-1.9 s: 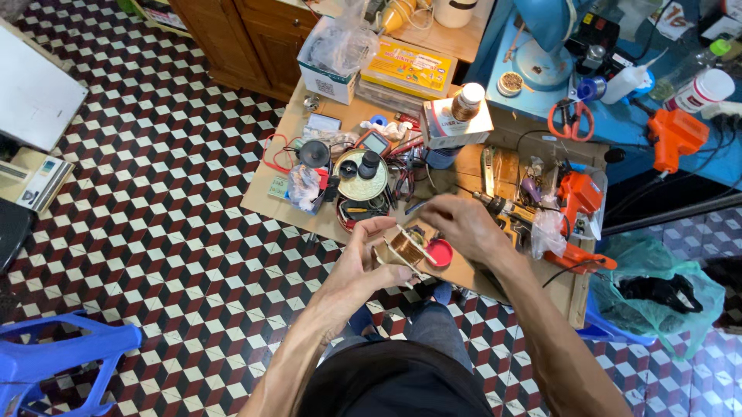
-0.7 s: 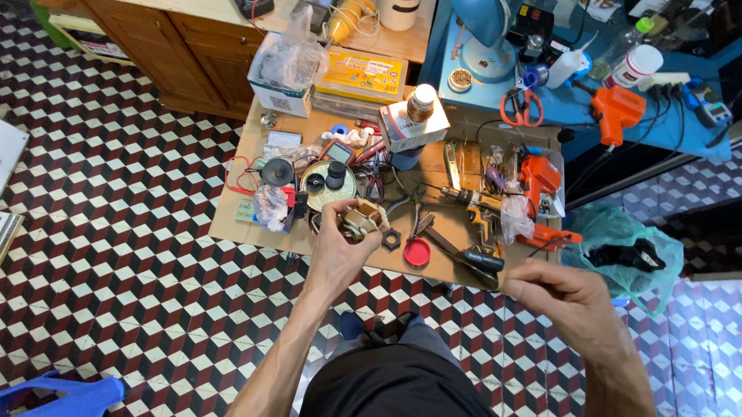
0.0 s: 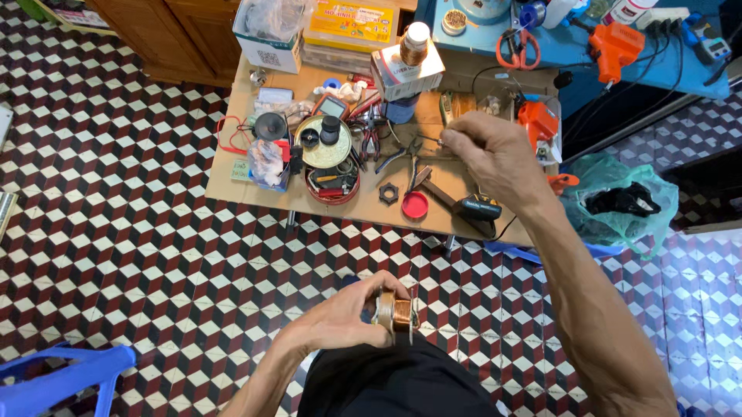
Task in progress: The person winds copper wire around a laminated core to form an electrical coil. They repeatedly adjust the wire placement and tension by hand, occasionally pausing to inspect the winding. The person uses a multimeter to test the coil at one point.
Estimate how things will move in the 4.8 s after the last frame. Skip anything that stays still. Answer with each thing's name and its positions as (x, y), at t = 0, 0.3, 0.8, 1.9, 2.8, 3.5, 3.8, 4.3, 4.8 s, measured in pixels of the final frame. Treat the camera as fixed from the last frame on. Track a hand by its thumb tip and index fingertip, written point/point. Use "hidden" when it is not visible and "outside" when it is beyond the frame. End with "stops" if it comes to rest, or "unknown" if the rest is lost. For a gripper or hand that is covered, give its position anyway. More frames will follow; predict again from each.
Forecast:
transformer bobbin with copper winding: (395, 312) (378, 345) (357, 352) (357, 299) (350, 278) (383, 228) (382, 205) (387, 196) (369, 175)
thin copper wire strand: hidden (412, 286) (393, 335) (438, 323) (436, 311) (426, 274) (410, 248) (401, 166) hidden
left hand: (387, 338)/(403, 298) (361, 366)/(384, 325) (339, 355)/(373, 345) (374, 324)/(354, 285) (372, 299)/(353, 259) (384, 246)/(380, 211) (380, 223)/(378, 190) (385, 226)/(391, 181) (364, 204)/(371, 162)
right hand: (447, 145)/(447, 144) (425, 276)/(403, 247) (415, 347)/(401, 342) (474, 370)/(457, 360) (471, 349)/(455, 343) (455, 294)/(438, 295) (435, 255)/(419, 260) (408, 146)/(403, 145) (398, 170)/(398, 155)

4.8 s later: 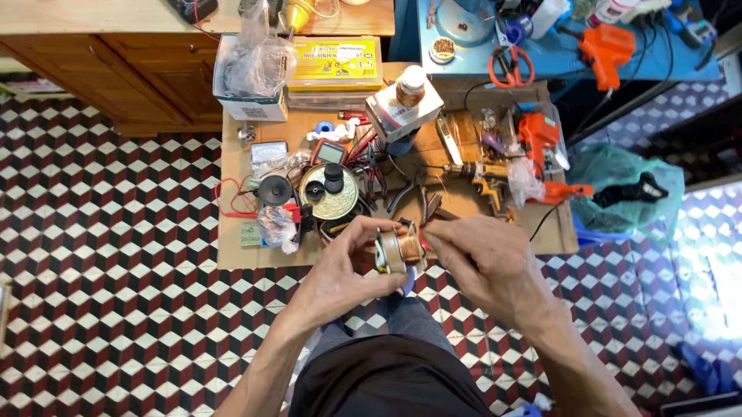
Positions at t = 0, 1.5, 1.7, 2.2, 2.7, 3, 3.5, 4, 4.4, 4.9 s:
transformer bobbin with copper winding: (399, 249) (365, 304) (367, 302) (375, 302) (380, 300) (379, 293) (372, 279) (379, 290) (385, 299) (381, 292)
thin copper wire strand: hidden hidden hidden (402, 315) (406, 310) (408, 307) (400, 306) (407, 299) (409, 302) (412, 307)
left hand: (402, 285)/(396, 231) (362, 339)/(366, 276) (365, 334)/(367, 275) (373, 334)/(369, 311) (387, 328)/(366, 274) (389, 321)/(370, 268) (376, 297)/(363, 258) (363, 286)/(377, 274) (361, 286)/(376, 273) (372, 300)/(377, 269)
right hand: (433, 247)/(430, 232) (393, 306)/(395, 293) (397, 318)/(400, 307) (408, 334)/(410, 327) (412, 322)/(409, 313) (413, 320)/(409, 315) (412, 322)/(408, 320) (415, 313)/(408, 311) (415, 313)/(409, 310) (423, 321)/(415, 318)

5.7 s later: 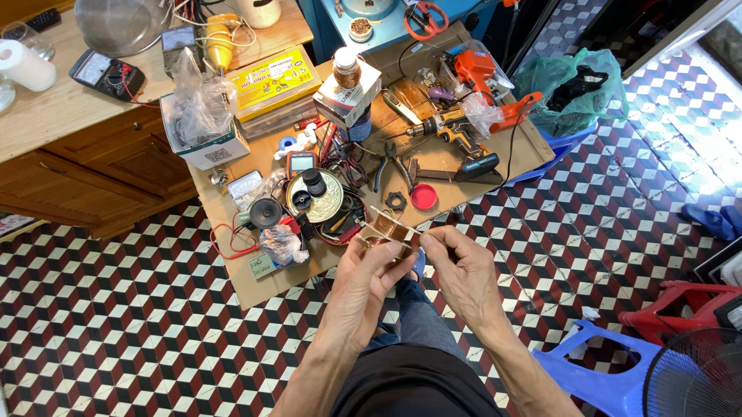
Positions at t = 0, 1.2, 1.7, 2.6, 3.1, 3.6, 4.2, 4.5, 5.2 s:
transformer bobbin with copper winding: (388, 234) (395, 237) (394, 240) (399, 277) (392, 259) (376, 225) (355, 115) (343, 86) (326, 59)
thin copper wire strand: hidden hidden hidden (406, 242) (411, 240) (407, 224) hidden hidden (362, 94)
left hand: (393, 243)/(390, 225) (366, 231)/(402, 234) (361, 233)/(407, 240) (402, 308)/(399, 259) (404, 289)/(380, 231) (391, 250)/(364, 207) (370, 129)/(338, 102) (361, 97)/(327, 77) (324, 52)/(308, 57)
right hand: (426, 241)/(421, 244) (425, 239)/(419, 240) (426, 239)/(419, 240) (416, 230)/(414, 228) (425, 249)/(425, 245) (420, 234)/(422, 232) (386, 133)/(388, 136) (378, 99)/(380, 103) (376, 95)/(377, 102)

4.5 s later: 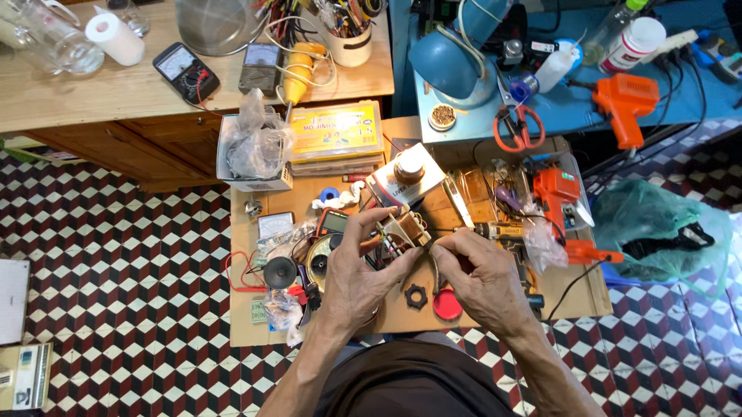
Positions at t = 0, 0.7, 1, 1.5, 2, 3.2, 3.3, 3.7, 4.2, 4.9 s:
transformer bobbin with copper winding: (402, 232) (394, 191) (400, 191) (410, 204) (405, 204) (417, 251) (416, 246) (397, 233) (404, 246) (391, 289)
thin copper wire strand: hidden (423, 227) (428, 227) hidden hidden (437, 219) (440, 219) hidden hidden hidden
left hand: (418, 255)/(388, 212) (393, 192)/(377, 173) (397, 192)/(381, 171) (399, 200)/(395, 188) (378, 189)/(402, 188) (422, 279)/(412, 228) (422, 274)/(407, 221) (413, 256)/(387, 211) (415, 265)/(392, 224) (390, 295)/(382, 267)
right hand: (437, 253)/(438, 253) (438, 237)/(437, 240) (444, 235)/(443, 239) (438, 215)/(428, 217) (432, 211)/(422, 216) (450, 212)/(452, 207) (454, 220)/(455, 214) (447, 257)/(448, 248) (434, 288)/(436, 284) (410, 327)/(408, 326)

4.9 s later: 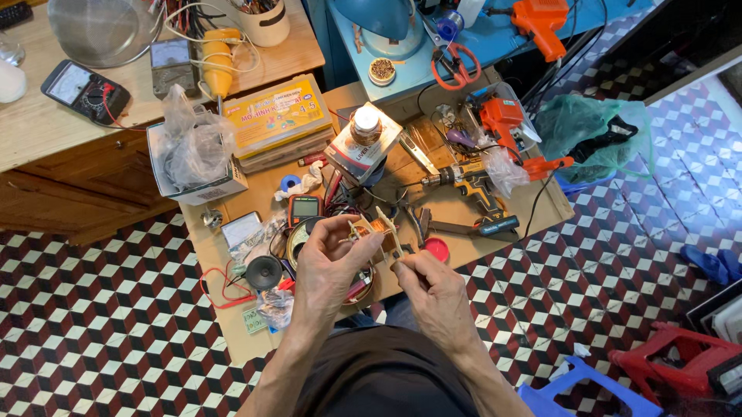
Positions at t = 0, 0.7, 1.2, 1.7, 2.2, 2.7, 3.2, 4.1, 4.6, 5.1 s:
transformer bobbin with copper winding: (373, 236) (376, 270) (377, 276) (368, 247) (360, 221) (364, 225) (373, 233) (380, 255) (368, 224) (364, 222)
thin copper wire strand: hidden (382, 235) (392, 234) (389, 247) (387, 257) (387, 255) hidden hidden (397, 249) (388, 250)
left hand: (374, 239)/(358, 220) (372, 290)/(366, 246) (374, 303)/(367, 254) (375, 270)/(357, 229) (363, 227)/(348, 208) (349, 206)/(360, 208) (354, 212)/(368, 214) (385, 274)/(368, 237) (377, 238)/(355, 207) (368, 225)/(352, 206)
right hand: (400, 269)/(399, 269) (385, 223)/(383, 222) (401, 219)/(401, 216) (402, 262)/(404, 257) (398, 276)/(401, 273) (397, 270)/(397, 270) (397, 250)/(392, 248) (400, 224)/(402, 219) (410, 265)/(413, 261) (401, 266)/(401, 264)

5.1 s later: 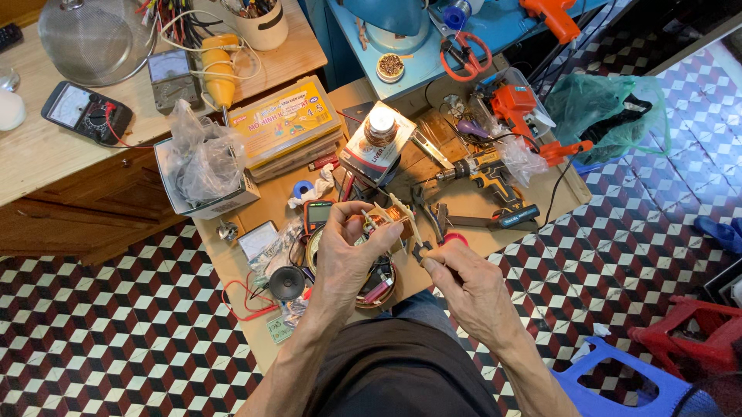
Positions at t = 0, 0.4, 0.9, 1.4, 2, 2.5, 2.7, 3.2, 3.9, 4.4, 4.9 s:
transformer bobbin with copper winding: (388, 224) (391, 226) (400, 269) (402, 266) (410, 265) (395, 242) (378, 221) (375, 201) (369, 180) (343, 168) (322, 168)
thin copper wire strand: (414, 250) (411, 241) (408, 229) (419, 235) (433, 233) (423, 240) (410, 247) (403, 233) (384, 201) (370, 179) (374, 179)
left hand: (394, 227)/(373, 209) (388, 226)/(374, 207) (406, 284)/(387, 248) (409, 289)/(391, 247) (415, 289)/(395, 245) (405, 260)/(381, 224) (386, 232)/(366, 207) (375, 197)/(360, 181) (346, 167)/(344, 164) (320, 166)/(317, 163) (299, 165)/(293, 167)
right hand: (429, 266)/(427, 263) (424, 258)/(422, 261) (419, 206)/(420, 205) (428, 225)/(431, 221) (446, 220)/(447, 216) (439, 243)/(441, 240) (428, 263)/(430, 259) (421, 250)/(422, 250) (391, 181)/(386, 184) (387, 182)/(385, 187) (406, 190)/(407, 195)

